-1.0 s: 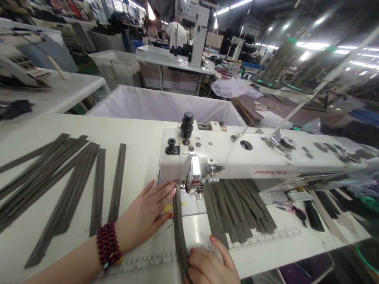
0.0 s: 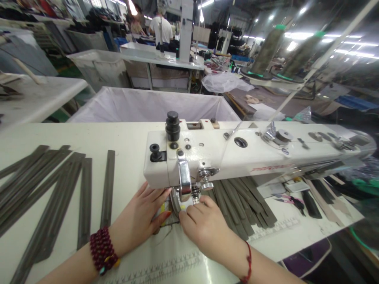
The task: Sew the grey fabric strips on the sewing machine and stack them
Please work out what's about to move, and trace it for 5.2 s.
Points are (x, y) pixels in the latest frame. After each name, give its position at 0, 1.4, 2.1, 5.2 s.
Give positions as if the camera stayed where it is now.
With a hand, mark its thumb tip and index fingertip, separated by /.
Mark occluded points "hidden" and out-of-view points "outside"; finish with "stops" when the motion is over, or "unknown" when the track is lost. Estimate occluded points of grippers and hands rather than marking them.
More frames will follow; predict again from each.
grey fabric strip: (175, 200) (158, 208) outside hidden
left hand: (169, 210)/(175, 192) (168, 188)/(173, 180) outside unknown
right hand: (185, 214)/(187, 222) (186, 249)/(184, 259) outside unknown

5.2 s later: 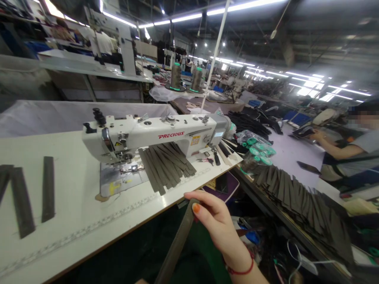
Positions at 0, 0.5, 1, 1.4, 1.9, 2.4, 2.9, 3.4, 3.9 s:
grey fabric strip: (175, 251) (179, 250) (149, 232) (150, 229) (149, 228) (147, 227) (146, 226) (143, 231) (144, 229)
pink thread snips: (206, 160) (206, 160) (206, 160) (206, 160) (206, 160) (203, 159) (171, 217) (167, 221) (167, 220)
right hand: (194, 206)/(187, 195) (192, 198)/(187, 190) (195, 211)/(194, 197) (192, 210)/(192, 194) (197, 181)/(192, 173) (203, 162)/(202, 162) (176, 221)/(168, 207) (169, 228)/(164, 211) (167, 226)/(163, 211)

